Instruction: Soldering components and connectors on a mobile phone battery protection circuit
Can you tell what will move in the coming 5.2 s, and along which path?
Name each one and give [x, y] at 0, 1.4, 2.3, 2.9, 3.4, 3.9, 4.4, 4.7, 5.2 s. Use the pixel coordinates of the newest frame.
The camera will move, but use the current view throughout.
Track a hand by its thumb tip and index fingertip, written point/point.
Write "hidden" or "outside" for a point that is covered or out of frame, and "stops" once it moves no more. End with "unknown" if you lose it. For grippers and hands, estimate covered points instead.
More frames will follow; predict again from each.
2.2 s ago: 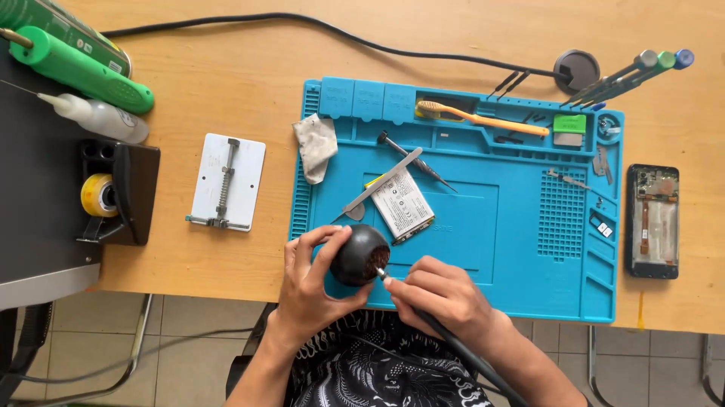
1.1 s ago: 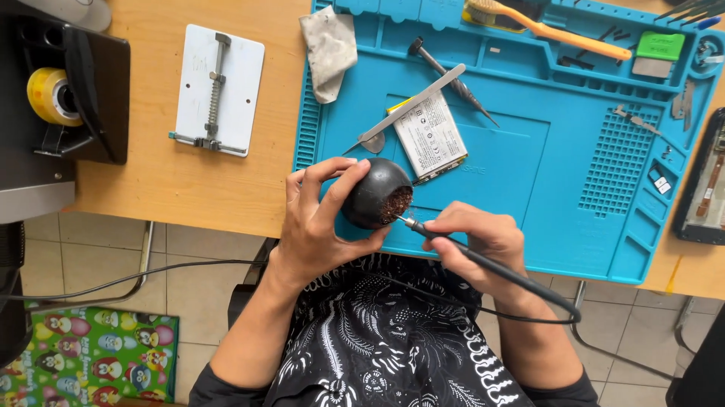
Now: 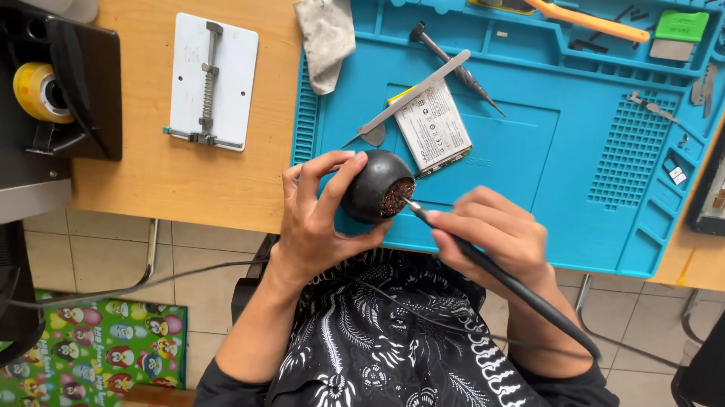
black soldering iron: [467, 249] [490, 289] [592, 231] [550, 198] [540, 205] [537, 205] [535, 204] stops
metal tweezers: [410, 96] [410, 96] [410, 96] [419, 87] [389, 130] [386, 142] stops
left hand: [387, 217]/[366, 159] outside unknown
right hand: [436, 228]/[426, 231] [481, 285]/[487, 269] [581, 218]/[596, 193] [522, 181]/[517, 168] [509, 189]/[505, 179] [505, 187]/[500, 180] [504, 185]/[498, 180] stops

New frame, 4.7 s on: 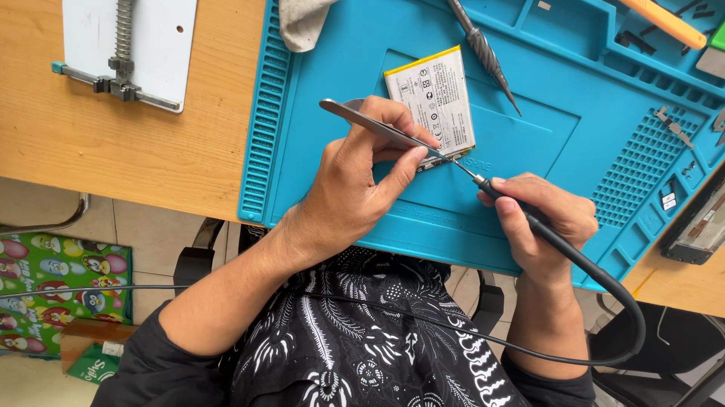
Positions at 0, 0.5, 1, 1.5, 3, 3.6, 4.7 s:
black soldering iron: [529, 222] [528, 220] [527, 221] [527, 221] [538, 238] [494, 236] [493, 237]
metal tweezers: [382, 129] [382, 129] [381, 127] [382, 128] [309, 165] [326, 181] [332, 181]
white phone battery: [433, 106] [433, 106] [433, 106] [433, 106] [422, 122] [423, 116] [423, 116]
left hand: [420, 150]/[414, 132] [421, 150]/[413, 132] [420, 149]/[413, 131] [420, 150]/[412, 132] [368, 180]/[347, 162] [373, 186]/[353, 175] [378, 183]/[359, 175]
right hand: [501, 192]/[496, 186] [501, 192]/[495, 186] [500, 193]/[494, 186] [501, 193]/[494, 186] [546, 254]/[539, 194] [473, 215]/[462, 202] [473, 213]/[460, 199]

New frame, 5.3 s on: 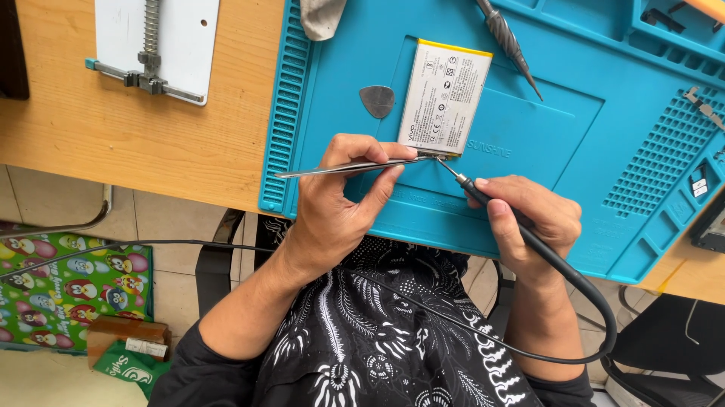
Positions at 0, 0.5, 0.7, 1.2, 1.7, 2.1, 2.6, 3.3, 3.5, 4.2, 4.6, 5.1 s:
black soldering iron: [513, 225] [513, 225] [512, 224] [512, 224] [527, 197] [611, 197] [524, 228] [527, 222] [523, 221] [519, 226] [507, 240] [513, 237]
metal tweezers: [353, 168] [352, 168] [353, 168] [354, 168] [365, 143] [364, 172] [384, 187] [395, 185] [396, 184] stops
left hand: [399, 169]/[381, 161] [398, 169]/[381, 162] [397, 168]/[381, 162] [398, 168]/[380, 162] [414, 170]/[395, 153] [415, 185]/[401, 173] [426, 175]/[424, 169] [432, 172]/[435, 162] [432, 171]/[433, 163] [432, 171]/[432, 164] [436, 171]/[429, 172] [437, 167]/[431, 170]
right hand: [494, 199]/[480, 187] [493, 200]/[480, 187] [494, 199]/[480, 187] [495, 201]/[480, 188] [494, 174]/[498, 146] [607, 211]/[627, 137] [505, 200]/[501, 184] [500, 201]/[498, 186] [495, 199]/[495, 185] [488, 196]/[488, 184] [472, 201]/[471, 184] [482, 204]/[480, 186]

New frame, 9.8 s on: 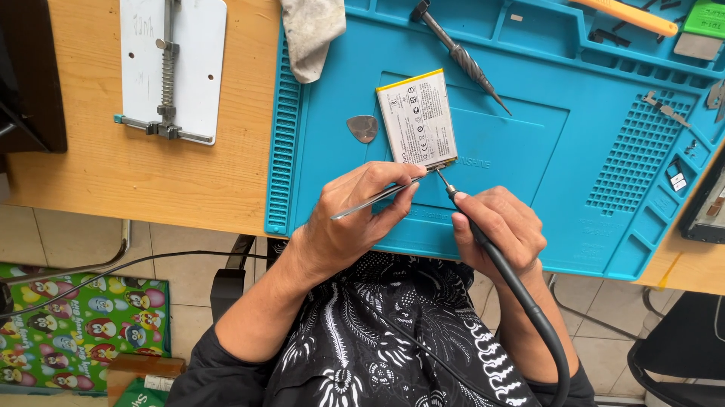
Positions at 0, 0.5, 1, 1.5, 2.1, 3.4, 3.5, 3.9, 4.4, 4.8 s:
black soldering iron: [485, 241] [506, 246] [524, 242] [593, 243] [562, 259] [510, 269] stops
metal tweezers: [378, 197] [377, 196] [368, 188] [392, 57] [402, 148] [445, 124] stops
white phone battery: [417, 120] [417, 120] [417, 120] [417, 120] [430, 186] [433, 181] stops
left hand: [415, 183]/[409, 185] [415, 183]/[407, 185] [412, 179]/[404, 174] [390, 102]/[373, 120] [439, 172]/[446, 160] [462, 164]/[463, 152] stops
right hand: [455, 211]/[452, 196] [481, 226]/[481, 207] [502, 240]/[505, 206] [601, 257]/[593, 207] [544, 251]/[557, 223] [489, 249]/[489, 230] stops

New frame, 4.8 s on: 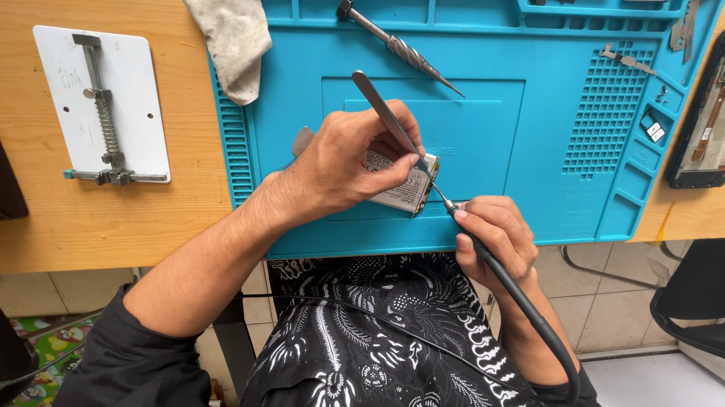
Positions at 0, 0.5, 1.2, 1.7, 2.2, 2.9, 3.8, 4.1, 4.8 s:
black soldering iron: [486, 254] [495, 249] [491, 255] [499, 252] [504, 251] [496, 256] stops

